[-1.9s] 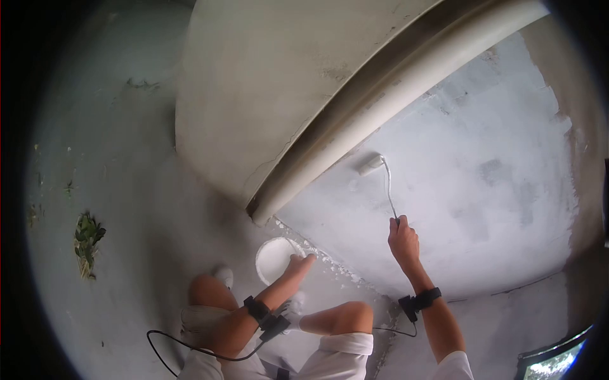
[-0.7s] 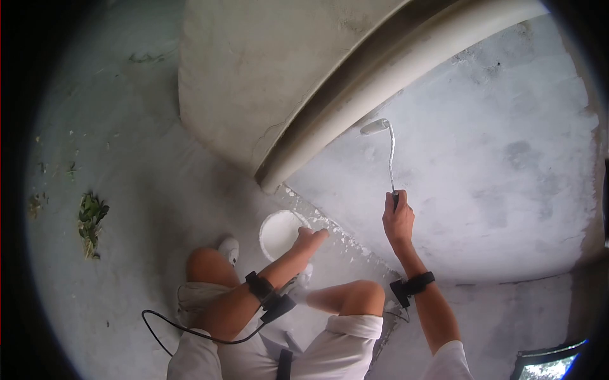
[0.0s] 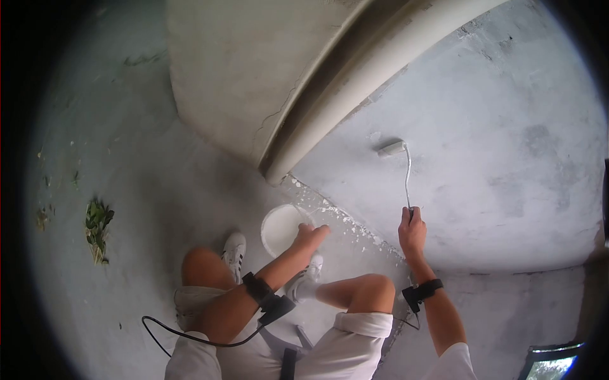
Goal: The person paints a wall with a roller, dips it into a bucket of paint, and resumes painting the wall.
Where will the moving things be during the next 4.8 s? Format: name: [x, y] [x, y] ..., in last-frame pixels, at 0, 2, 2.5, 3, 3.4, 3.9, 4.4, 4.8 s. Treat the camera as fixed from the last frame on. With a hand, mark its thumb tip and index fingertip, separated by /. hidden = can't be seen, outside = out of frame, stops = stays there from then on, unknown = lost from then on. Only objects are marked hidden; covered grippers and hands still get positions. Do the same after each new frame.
small paint roller with black handle: [407, 179] hidden [583, 164] hidden [548, 94] [559, 76] [557, 93] [567, 84]
white paint bucket: [287, 231] hidden [283, 236] [286, 248] [285, 245] [281, 250] [283, 249] [275, 248]

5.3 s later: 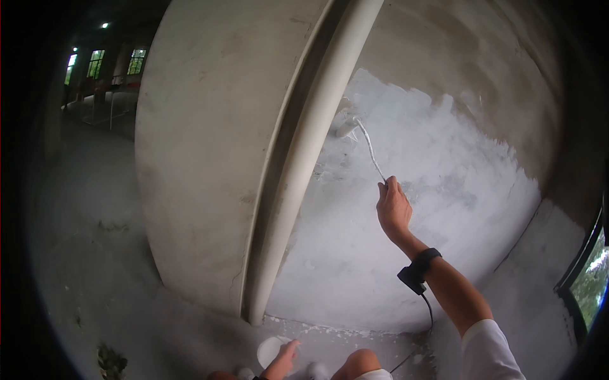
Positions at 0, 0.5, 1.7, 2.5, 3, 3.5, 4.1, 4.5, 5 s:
small paint roller with black handle: [373, 156] [382, 167] [374, 189] [359, 185] [345, 258] [323, 304] [318, 308] [320, 308] [365, 303]
white paint bucket: [276, 352] [277, 356] [279, 353] [276, 355] [283, 355] [290, 350] [296, 343] [300, 345] [291, 355]
left hand: [291, 356]/[299, 346] [293, 358]/[302, 348] [296, 356]/[303, 346] [293, 358]/[299, 348] [298, 357]/[297, 352] [299, 349]/[296, 354] [303, 348]/[300, 350] [307, 345]/[304, 349] [302, 346]/[296, 349]
right hand: [384, 187]/[391, 191] [390, 195]/[396, 198] [373, 206]/[372, 220] [355, 202]/[355, 216] [340, 274]/[341, 283] [321, 314]/[319, 323] [317, 313]/[314, 320] [317, 313]/[315, 320] [371, 304]/[368, 310]

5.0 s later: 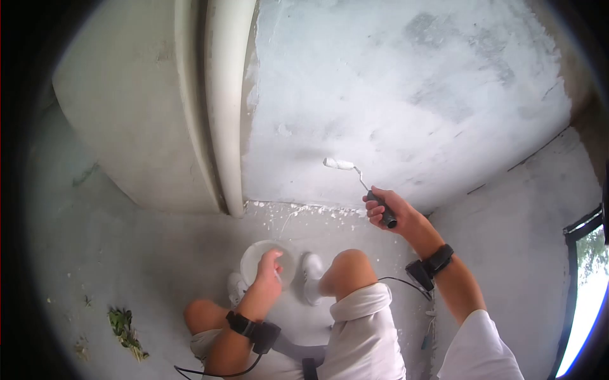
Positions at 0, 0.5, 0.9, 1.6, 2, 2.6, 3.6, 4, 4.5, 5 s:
small paint roller with black handle: [364, 184] [449, 139] [387, 174] [377, 198] [439, 160] [403, 180] [418, 139] [370, 178] [371, 200] [432, 143]
white paint bucket: [267, 266] [258, 266] [269, 259] [273, 253] [269, 263] [263, 260] [260, 268] [254, 263] [266, 253] [268, 270]
left hand: [280, 252]/[274, 257] [272, 249]/[270, 251] [279, 252]/[274, 258] [279, 254]/[274, 259] [280, 254]/[275, 259] [274, 256]/[269, 261] [275, 257]/[272, 262] [268, 259]/[266, 264] [273, 251]/[269, 256] [276, 259]/[271, 264]
right hand: [372, 186]/[368, 197] [459, 147]/[458, 160] [391, 179]/[393, 188] [379, 203]/[379, 211] [445, 171]/[443, 183] [404, 184]/[405, 192] [433, 148]/[432, 163] [374, 181]/[376, 192] [372, 202]/[373, 212] [440, 151]/[441, 165]

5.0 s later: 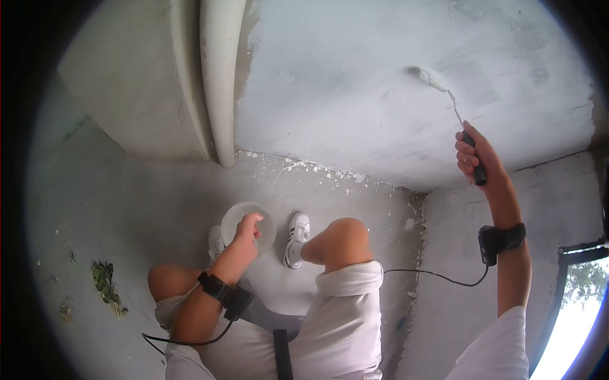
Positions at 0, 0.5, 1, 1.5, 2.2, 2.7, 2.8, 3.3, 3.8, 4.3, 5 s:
small paint roller with black handle: [457, 114] [371, 168] [362, 176] [325, 165] [335, 164] [269, 140] [269, 138] [283, 120] [282, 124] [302, 137] outside
white paint bucket: [248, 228] [249, 215] [253, 217] [240, 220] [223, 222] [223, 207] [226, 202] [242, 183] [249, 194] [225, 193] [216, 228]
left hand: [259, 216]/[253, 222] [250, 221]/[246, 227] [260, 220]/[254, 227] [252, 228]/[250, 231] [244, 207]/[245, 212] [242, 189]/[239, 198] [245, 188]/[240, 196] [242, 178]/[238, 185] [251, 185]/[248, 190] [244, 190]/[236, 180] [241, 218]/[240, 208]
right hand: [464, 125]/[462, 141] [372, 172]/[372, 181] [367, 179]/[367, 190] [327, 169]/[327, 178] [337, 167]/[344, 173] [271, 149]/[268, 162] [270, 149]/[264, 163] [283, 132]/[274, 145] [278, 136]/[271, 152] [308, 147]/[298, 159] [517, 38]/[509, 59]

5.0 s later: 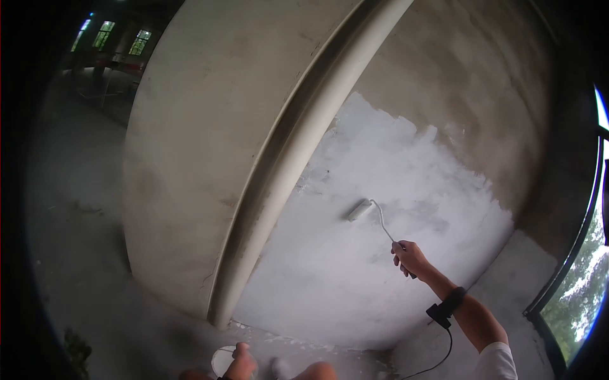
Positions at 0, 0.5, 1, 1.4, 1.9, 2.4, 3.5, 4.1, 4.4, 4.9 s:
small paint roller with black handle: [383, 225] [348, 193] [383, 230] [411, 270] [400, 233] [380, 276] [293, 343] [280, 343] stops
white paint bucket: [231, 362] [238, 360] [238, 363] [241, 365] [251, 366] [252, 368] [285, 334] [277, 331] [276, 331] [281, 331]
left hand: [251, 359]/[250, 353] [250, 362]/[246, 363] [253, 366]/[251, 354] [251, 367]/[249, 355] [258, 362]/[255, 356] [259, 357]/[255, 357] [284, 324]/[280, 328] [276, 321]/[272, 326] stops
right hand: [394, 245]/[393, 255] [368, 214]/[372, 224] [396, 250]/[399, 257] [417, 284]/[417, 295] [401, 250]/[398, 264] [379, 291]/[374, 303] [304, 356]/[305, 358] [286, 356]/[289, 353] stops

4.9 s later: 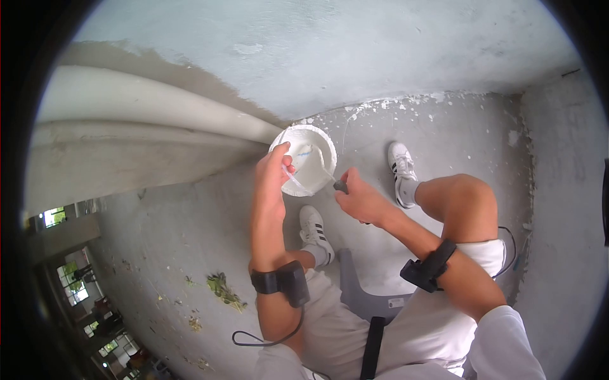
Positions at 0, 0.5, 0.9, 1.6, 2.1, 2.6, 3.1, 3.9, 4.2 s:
white paint bucket: [303, 161] [292, 162] [268, 182] [233, 227] [255, 229] [239, 224] [254, 234] [252, 237] [241, 240]
left hand: [286, 145]/[289, 157] [277, 143]/[282, 151] [253, 156]/[260, 174] [218, 202]/[239, 200] [236, 202]/[252, 207] [222, 196]/[242, 205] [239, 208]/[254, 217] [235, 210]/[251, 221] [222, 208]/[241, 217]
right hand: [337, 192]/[346, 182] [349, 194]/[356, 187] [351, 194]/[359, 185] unknown

